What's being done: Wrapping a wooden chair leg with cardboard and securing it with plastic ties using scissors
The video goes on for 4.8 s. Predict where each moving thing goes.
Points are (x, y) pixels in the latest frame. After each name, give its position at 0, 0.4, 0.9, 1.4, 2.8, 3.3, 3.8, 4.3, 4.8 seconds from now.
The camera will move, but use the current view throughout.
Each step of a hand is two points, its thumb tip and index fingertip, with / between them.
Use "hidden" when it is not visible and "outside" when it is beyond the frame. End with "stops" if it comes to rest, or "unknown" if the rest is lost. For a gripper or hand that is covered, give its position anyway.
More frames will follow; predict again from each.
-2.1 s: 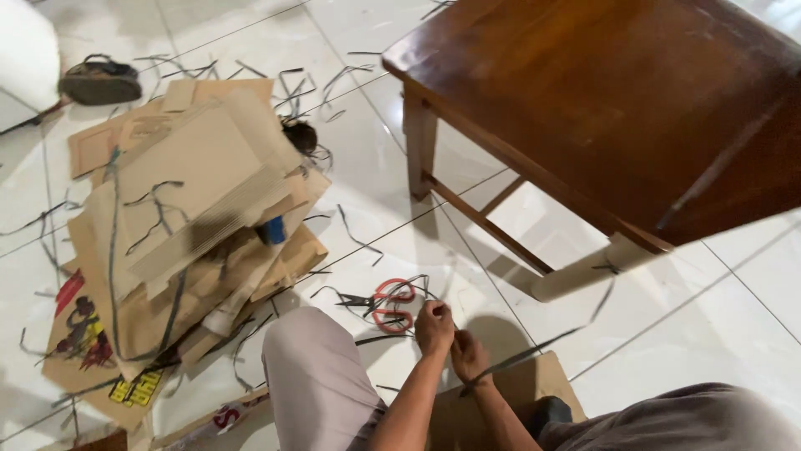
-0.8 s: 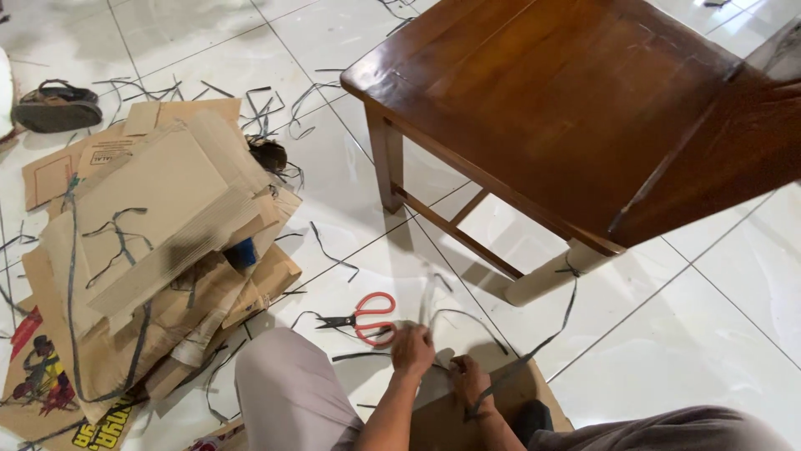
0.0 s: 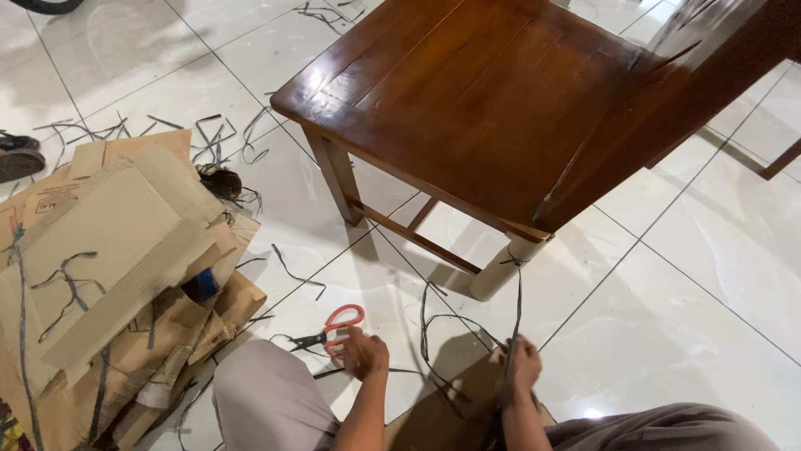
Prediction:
red-handled scissors: (329, 336) (361, 285) (431, 317) (433, 340) (493, 350) (511, 343) (520, 361) (509, 366) (558, 359)
long black plastic tie: (514, 336) (544, 333) (544, 333) (544, 333) (544, 333) (544, 333) (544, 333) (523, 348) (516, 346)
left hand: (371, 336)/(356, 333) (382, 302)/(375, 291) (401, 291)/(409, 280) (387, 296)/(396, 288) (482, 328)/(481, 355) (502, 337)/(506, 351) (487, 321)/(501, 323) (508, 293)/(516, 294) (504, 284)/(505, 283)
right hand: (520, 336)/(516, 337) (539, 317)/(531, 312) (465, 331)/(467, 326) (499, 350)/(493, 328) (516, 334)/(509, 328) (494, 361)/(504, 335) (503, 359)/(506, 363) (500, 365)/(495, 367) (551, 369)/(528, 346)

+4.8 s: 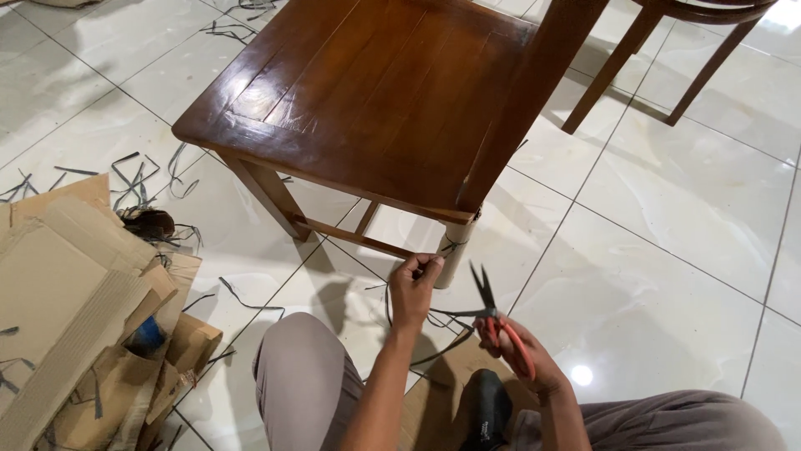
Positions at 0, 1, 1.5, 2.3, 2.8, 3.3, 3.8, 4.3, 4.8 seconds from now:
red-handled scissors: (494, 321) (481, 287) (479, 302) (508, 333) (511, 324) stops
long black plastic tie: (448, 316) (448, 308) (448, 323) (452, 320) (462, 309) (473, 308) (457, 308) stops
left hand: (440, 262)/(442, 261) (442, 262)/(447, 259) (431, 266)/(435, 265) (429, 289)/(431, 283) (458, 295)/(460, 292) (446, 277)/(437, 258) (443, 270)/(441, 252) (442, 233)/(439, 241) (440, 240)/(440, 247)
right hand: (498, 333)/(479, 317) (480, 299)/(481, 307) (475, 316)/(478, 319) (515, 344)/(516, 358) (463, 313)/(449, 317) (513, 276)/(510, 269) (460, 269)/(454, 254) (465, 267)/(453, 265) (463, 267)/(452, 261)

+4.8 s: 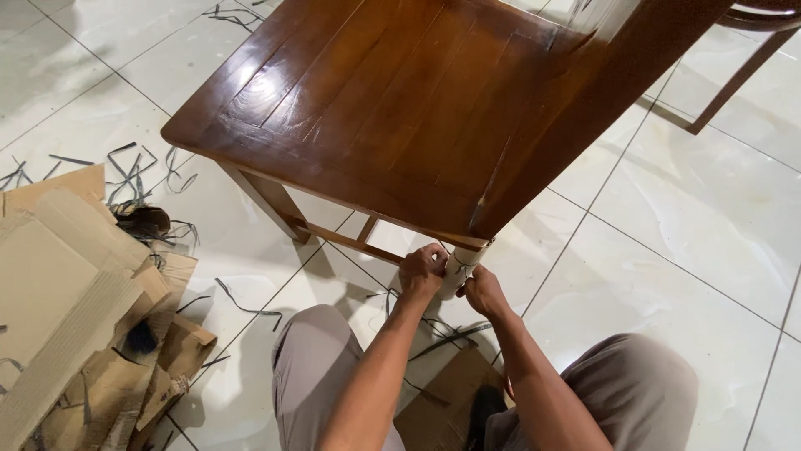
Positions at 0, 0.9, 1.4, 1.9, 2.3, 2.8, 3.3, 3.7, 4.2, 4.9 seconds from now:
long black plastic tie: (458, 333) (451, 323) (461, 305) (453, 303) (448, 306) (447, 303) (450, 297) stops
left hand: (446, 255)/(446, 263) (430, 288)/(434, 295) (455, 304)/(456, 306) (449, 297)/(453, 301) (448, 303)/(451, 304) (446, 310)/(449, 307) (450, 296)/(449, 298) (451, 296)/(450, 303) (453, 298)/(453, 302) (452, 302)/(455, 307)
right hand: (469, 286)/(458, 277) (471, 290)/(475, 272) (469, 309)/(465, 299) (454, 334)/(449, 330) (463, 324)/(457, 314) (450, 297)/(450, 301) (450, 311)/(451, 312) (457, 296)/(463, 296) (452, 294)/(467, 288) (451, 292)/(457, 287)

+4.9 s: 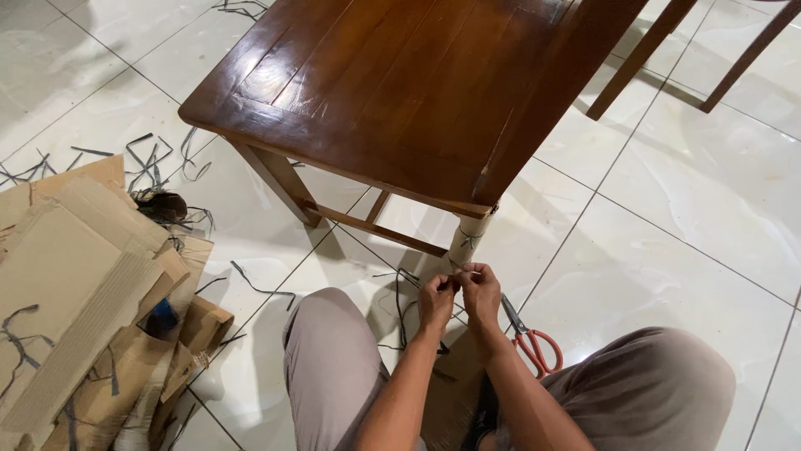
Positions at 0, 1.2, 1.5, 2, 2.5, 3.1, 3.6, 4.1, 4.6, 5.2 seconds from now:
long black plastic tie: (457, 274) (454, 263) (456, 268) (454, 269) (455, 267) (453, 274) (452, 269) (447, 265) stops
left hand: (456, 280)/(459, 285) (437, 250)/(433, 258) (436, 242)/(437, 247) (435, 269)/(433, 277) (456, 267)/(454, 272) (458, 270)/(453, 270) (447, 277)/(448, 276) (431, 260)/(445, 268) (450, 261)/(434, 269) (447, 263)/(447, 267)
right hand: (454, 270)/(461, 266) (480, 257)/(483, 260) (475, 261)/(476, 265) (471, 259)/(470, 266) (463, 272)/(456, 270) (457, 275)/(457, 278) (458, 270)/(454, 269) (455, 271)/(451, 269) (453, 268)/(457, 265) (450, 269)/(449, 266)

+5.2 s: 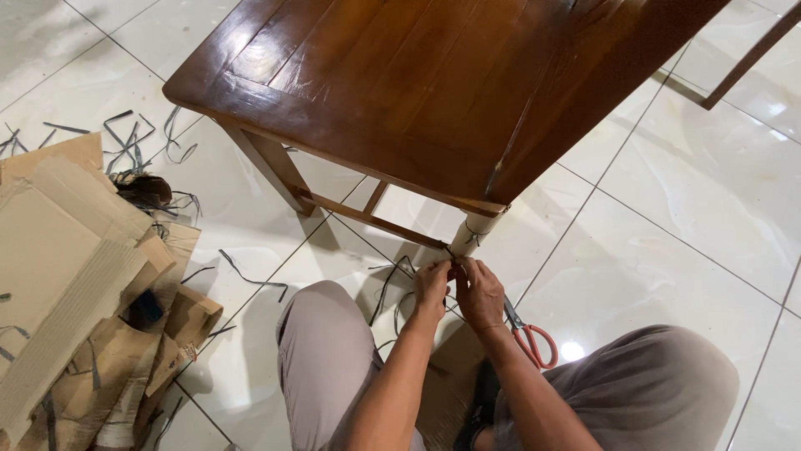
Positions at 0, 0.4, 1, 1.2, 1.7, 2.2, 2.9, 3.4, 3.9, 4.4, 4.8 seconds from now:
red-handled scissors: (526, 335) (526, 335) (526, 335) (526, 335) (526, 335) (526, 335) (526, 335) (523, 329) (515, 329) (493, 325) (495, 322)
long black plastic tie: (452, 257) (451, 258) (452, 260) (453, 260) (456, 264) (460, 265) (462, 280) (458, 271) stops
left hand: (451, 261)/(451, 264) (452, 260)/(452, 265) (450, 272)/(451, 267) (452, 271)/(455, 265) (449, 270)/(451, 266) (443, 259)/(447, 256) (459, 271)/(457, 275) (459, 274)/(462, 274) (459, 277)/(461, 278) (455, 273)/(454, 280) (451, 273)/(453, 280)
right hand: (458, 268)/(457, 265) (458, 269)/(457, 272) (462, 280)/(457, 276) (457, 279)/(456, 273) (459, 271)/(462, 271) (470, 272)/(475, 278) (465, 310)/(468, 315) (519, 336)/(536, 334) (512, 341)/(524, 331) (497, 334)/(490, 319) (495, 330)/(486, 312)

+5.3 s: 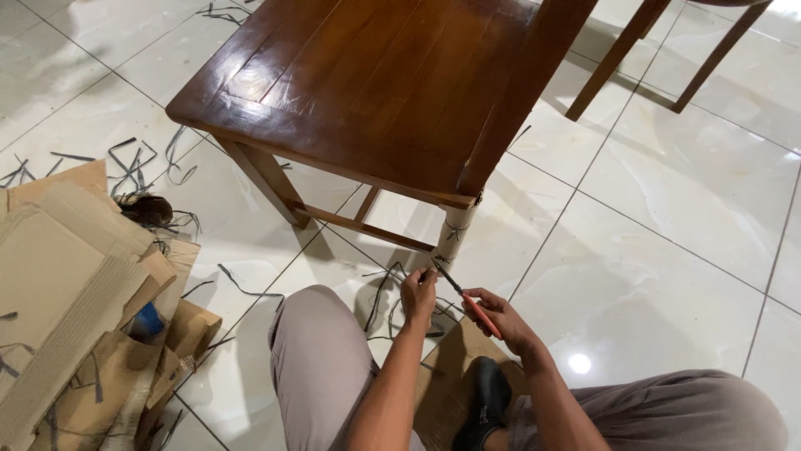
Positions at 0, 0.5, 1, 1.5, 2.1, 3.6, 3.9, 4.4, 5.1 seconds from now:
red-handled scissors: (468, 301) (471, 300) (470, 309) (501, 321) stops
long black plastic tie: (434, 268) (435, 268) (428, 277) (434, 285) (463, 303) (459, 254) (446, 262) (443, 259) (456, 265)
left hand: (434, 269)/(436, 276) (434, 270)/(437, 274) (428, 273)/(432, 279) (435, 282)/(434, 275) (457, 293)/(453, 286) (459, 267)/(438, 257) (440, 272)/(425, 257) (431, 250)/(436, 251) (444, 278)/(446, 278)
right hand: (472, 305)/(462, 295) (474, 304)/(463, 293) (475, 319)/(467, 305) (498, 328)/(509, 319) (473, 307)/(471, 317) (475, 252)/(470, 246) (460, 256)/(460, 258) (453, 255)/(454, 263) (473, 269)/(468, 257)

